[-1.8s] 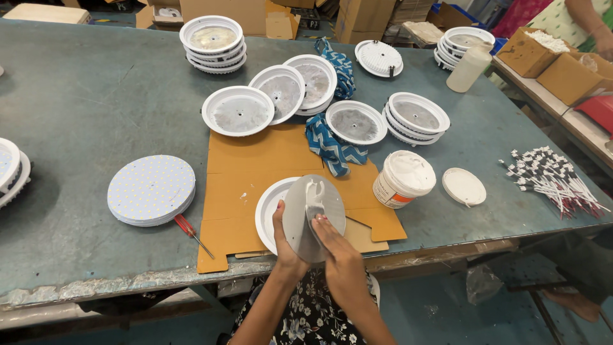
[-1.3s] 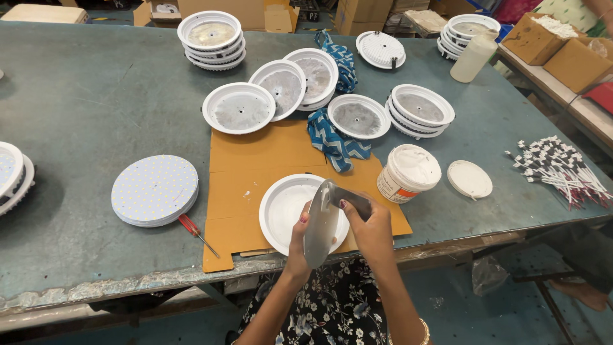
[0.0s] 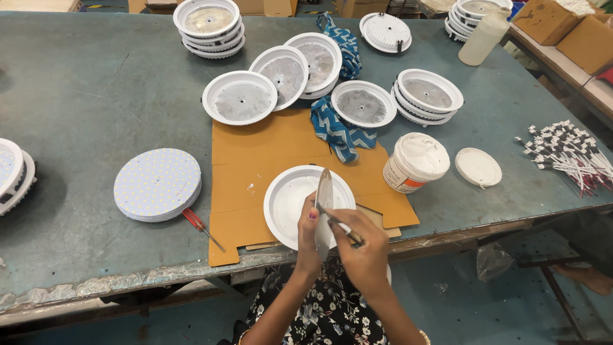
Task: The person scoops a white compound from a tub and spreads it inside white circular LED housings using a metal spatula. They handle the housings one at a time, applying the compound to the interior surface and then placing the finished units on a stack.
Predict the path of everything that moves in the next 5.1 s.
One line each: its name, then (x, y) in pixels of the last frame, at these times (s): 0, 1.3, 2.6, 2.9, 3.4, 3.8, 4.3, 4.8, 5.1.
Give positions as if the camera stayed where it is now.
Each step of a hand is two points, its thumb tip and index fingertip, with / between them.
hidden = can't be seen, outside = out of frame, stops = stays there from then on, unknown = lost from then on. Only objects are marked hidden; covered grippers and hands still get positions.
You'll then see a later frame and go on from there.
round LED board with metal back: (324, 213) (319, 210) (324, 200) (321, 199) (319, 203) (322, 205) (320, 205) (314, 206) (312, 207)
flat metal spatula: (338, 223) (346, 225) (347, 226) (350, 215) (320, 232) (330, 204) (342, 202) (337, 222) (323, 233)
left hand: (311, 211)/(327, 192) (296, 207)/(314, 189) (318, 209)/(319, 179) (314, 205)/(319, 179) (290, 192)/(315, 182) (290, 191)/(319, 181) (290, 196)/(317, 185) (288, 204)/(309, 189) (283, 201)/(309, 188)
right hand: (334, 225)/(330, 211) (344, 227)/(340, 214) (341, 227)/(339, 219) (345, 214)/(342, 209) (337, 239)/(319, 224) (341, 213)/(327, 196) (345, 208)/(336, 196) (336, 227)/(327, 214) (329, 234)/(317, 220)

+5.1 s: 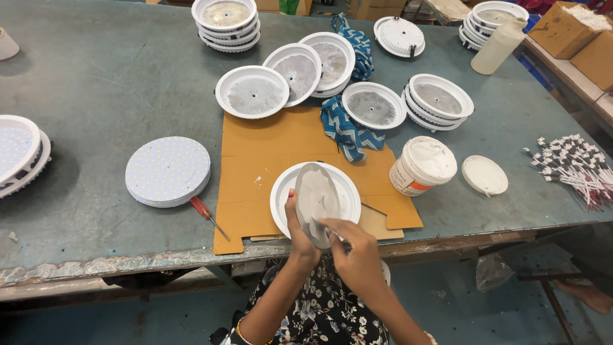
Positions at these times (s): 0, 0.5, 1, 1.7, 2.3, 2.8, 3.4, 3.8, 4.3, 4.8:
round LED board with metal back: (317, 205) (322, 205) (332, 217) (326, 209) (302, 190) (316, 205) (315, 202) (126, 164) outside outside
white round LED housing: (308, 203) (308, 203) (308, 203) (308, 203) (308, 203) (308, 203) (308, 203) (115, 167) outside outside
flat metal spatula: (328, 231) (316, 203) (349, 183) (359, 204) (376, 216) (389, 197) (392, 195) (397, 189) (398, 189) (392, 194)
left hand: (290, 197)/(316, 186) (297, 189)/(329, 186) (300, 189)/(340, 187) (301, 197)/(326, 189) (283, 190)/(301, 177) (335, 230)/(332, 195) (275, 198)/(271, 191) (80, 207)/(85, 202) outside (148, 119)/(143, 113)
right hand: (334, 232)/(323, 217) (329, 210)/(317, 194) (358, 193)/(345, 178) (357, 207)/(355, 199) (372, 222)/(369, 213) (390, 199)/(392, 193) (393, 198)/(401, 191) (397, 192)/(401, 182) (396, 195)/(402, 182) (392, 197)/(398, 188)

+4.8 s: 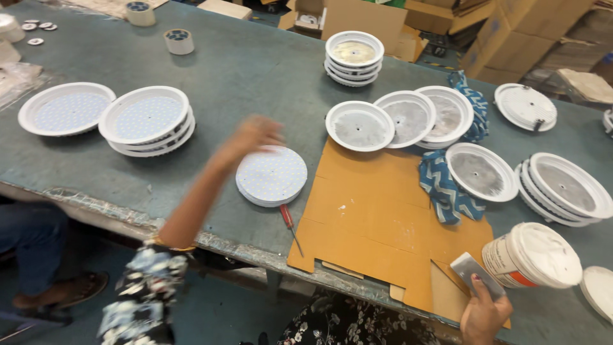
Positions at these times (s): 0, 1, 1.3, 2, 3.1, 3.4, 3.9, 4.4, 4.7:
flat metal spatula: (475, 275) (502, 293) (568, 250) (537, 249) (535, 249) (557, 246) (496, 246) (406, 253) (408, 266)
white round LED housing: (359, 126) (386, 247) (381, 265) (381, 265) (385, 266) (386, 267) (393, 264) stops
left hand: (268, 128)/(264, 122) (343, 231)/(347, 213) (344, 245)/(347, 229) (345, 244)/(346, 232) (350, 241)/(340, 243) (353, 239)/(342, 249) (360, 226)/(358, 240) (361, 229)/(353, 247) (363, 228)/(354, 246)
right hand: (475, 278)/(484, 271) (504, 296)/(508, 283) (574, 256)/(566, 241) (538, 259)/(533, 232) (533, 251)/(528, 228) (552, 247)/(568, 234) (505, 255)/(503, 241) (418, 290)/(403, 260) (421, 300)/(411, 279)

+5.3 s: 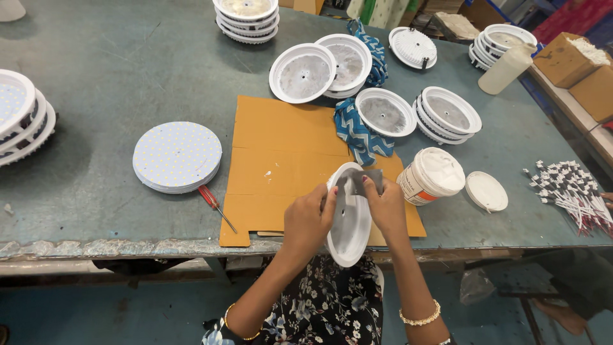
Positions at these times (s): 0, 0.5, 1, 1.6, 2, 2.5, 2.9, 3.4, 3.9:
flat metal spatula: (365, 182) (351, 203) (354, 237) (367, 239) (362, 240) (359, 233) (369, 197) (374, 207) (345, 219)
left hand: (335, 191)/(326, 202) (340, 178)/(334, 187) (334, 168)/(326, 185) (348, 183)/(340, 199) (349, 198)/(342, 210) (334, 191)/(328, 207) (330, 195)/(322, 212) (328, 195)/(319, 212) (324, 189)/(315, 205)
right hand: (365, 180)/(365, 187) (350, 209)/(342, 192) (368, 243)/(348, 233) (367, 242)/(362, 229) (359, 237)/(357, 237) (365, 240)/(355, 225) (368, 204)/(365, 192) (369, 208)/(372, 205) (349, 226)/(337, 213)

